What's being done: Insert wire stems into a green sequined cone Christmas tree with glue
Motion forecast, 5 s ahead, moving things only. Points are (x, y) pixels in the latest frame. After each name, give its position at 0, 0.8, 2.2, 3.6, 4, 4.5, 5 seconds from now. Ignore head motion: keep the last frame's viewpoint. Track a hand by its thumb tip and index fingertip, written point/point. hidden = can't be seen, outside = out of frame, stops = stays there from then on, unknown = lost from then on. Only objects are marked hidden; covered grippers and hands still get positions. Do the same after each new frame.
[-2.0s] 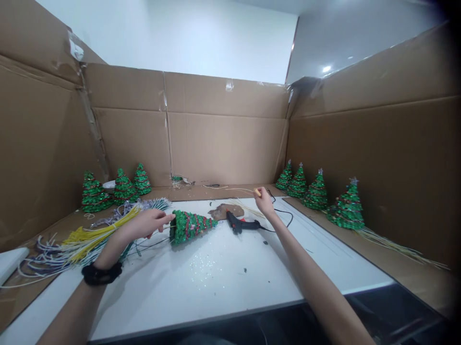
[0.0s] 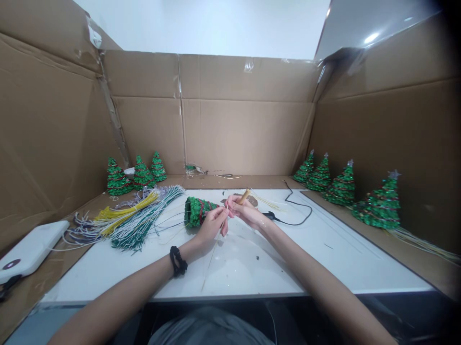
cream wire stem: (215, 244) (213, 243) (239, 211) (234, 204) (213, 190) (226, 191) hidden
wooden-handled awl: (245, 196) hidden (271, 189) (258, 209) (222, 197) (232, 195) (231, 199)
left hand: (229, 210)/(231, 218) (226, 207)/(228, 217) (239, 217)/(241, 223) (224, 207)/(225, 214) (210, 195)/(209, 204) (196, 201)/(191, 210) (196, 199)/(189, 205)

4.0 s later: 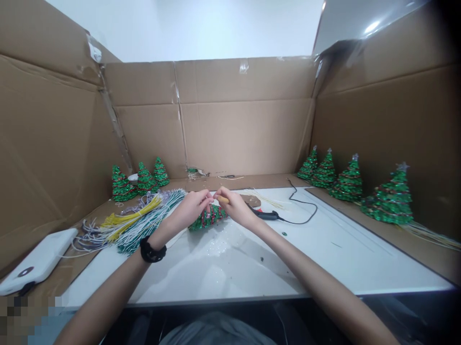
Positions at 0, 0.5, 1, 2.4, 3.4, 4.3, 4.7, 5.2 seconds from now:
cream wire stem: (213, 193) (226, 193) hidden (247, 209) hidden (212, 210) (204, 215) hidden
wooden-handled awl: (223, 199) (233, 196) (232, 201) (214, 219) (217, 217) (227, 204) (222, 215) (218, 217)
left hand: (210, 198)/(209, 207) (197, 205)/(193, 213) (197, 202)/(191, 209) (204, 212)/(206, 215) (202, 214)/(199, 220) (197, 216)/(196, 221) (194, 220)/(194, 225) (198, 217)/(202, 218)
right hand: (221, 200)/(214, 199) (225, 194)/(225, 198) (230, 201)/(228, 204) (217, 212)/(213, 214) (225, 212)/(216, 215) (221, 199)/(224, 208) (217, 206)/(220, 213) (219, 215)/(208, 212)

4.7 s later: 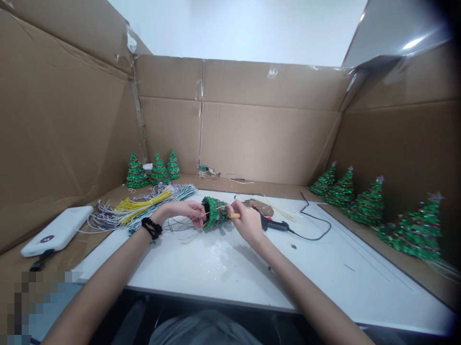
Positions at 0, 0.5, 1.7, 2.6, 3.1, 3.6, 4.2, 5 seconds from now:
green sequined cone tree: (216, 212) (216, 212) (223, 216) (225, 216) stops
black hot glue gun: (269, 222) (269, 222) (269, 222) (269, 222) (269, 222) (269, 222) (264, 220) (267, 211)
cream wire stem: (215, 213) hidden (215, 231) (213, 239) (212, 243) stops
wooden-handled awl: (234, 216) (229, 217) (239, 211) (245, 211) (248, 205) (248, 205) (273, 214) (278, 216)
left hand: (205, 216)/(205, 221) (211, 214)/(213, 216) (225, 214)/(221, 217) (227, 212)/(223, 217) (227, 214)/(224, 219) stops
right hand: (230, 206)/(231, 213) (231, 215)/(220, 210) (229, 206)/(231, 209) (230, 206)/(226, 206) (232, 205)/(224, 202) (231, 205)/(233, 210) (271, 213)/(261, 209) (268, 218)/(268, 215)

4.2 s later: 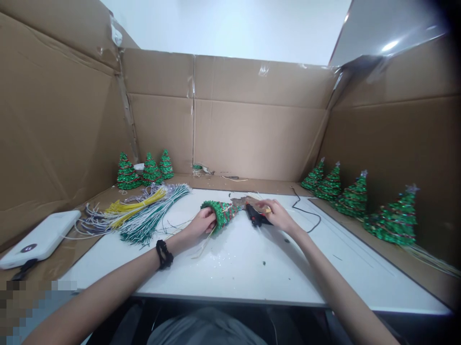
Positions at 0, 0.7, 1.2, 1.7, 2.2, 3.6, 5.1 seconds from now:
black hot glue gun: (258, 217) (261, 208) (262, 207) (258, 210) (255, 225) (248, 229) (253, 217)
wooden-handled awl: (266, 210) (271, 212) (283, 211) (279, 221) (273, 236) (268, 237) (261, 222)
left hand: (220, 214)/(217, 217) (219, 214)/(218, 217) (219, 214)/(218, 217) (220, 214)/(219, 217) (221, 213)/(220, 215) (221, 214)/(220, 215) (213, 209)/(210, 211)
right hand: (264, 209)/(254, 206) (261, 214)/(261, 211) (262, 206)/(260, 211) (257, 214)/(257, 221) (249, 232)/(258, 234) (245, 237)/(261, 238) (261, 226)/(261, 221)

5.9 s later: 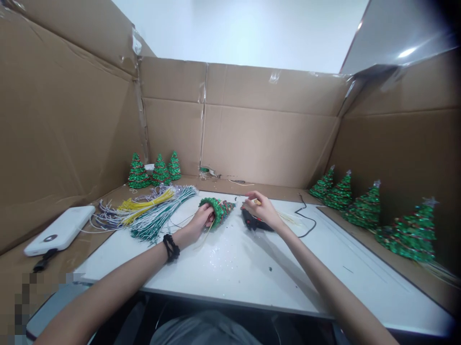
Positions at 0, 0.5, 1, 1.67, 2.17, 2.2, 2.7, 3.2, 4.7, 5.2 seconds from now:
cream wire stem: (207, 235) (206, 236) (209, 236) (209, 236) (209, 236) (209, 236) (208, 233) (197, 236) stops
wooden-handled awl: (255, 201) (240, 202) (235, 202) (234, 206) (234, 206) (234, 206) (234, 206) (232, 211) (226, 213) (226, 213)
right hand: (247, 200)/(245, 197) (227, 198)/(227, 200) (223, 199)/(225, 203) (222, 203)/(223, 206) (222, 201)/(223, 204) (222, 201)/(223, 204) (222, 202)/(222, 204) (220, 205)/(219, 206) (216, 209)/(214, 207) (216, 209)/(214, 207)

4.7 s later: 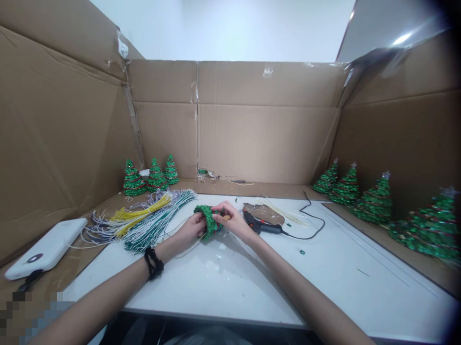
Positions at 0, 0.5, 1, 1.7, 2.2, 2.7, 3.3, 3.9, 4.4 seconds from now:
wooden-handled awl: (225, 218) (225, 218) (240, 204) (223, 219) (222, 221) (222, 221) (222, 220) (223, 220) (257, 215)
right hand: (214, 214)/(212, 212) (214, 214)/(212, 212) (233, 199)/(226, 205) (220, 214)/(214, 214) (220, 215)/(214, 215) (220, 215)/(215, 215) (220, 215)/(215, 215) (222, 216)/(214, 215) (246, 201)/(239, 216)

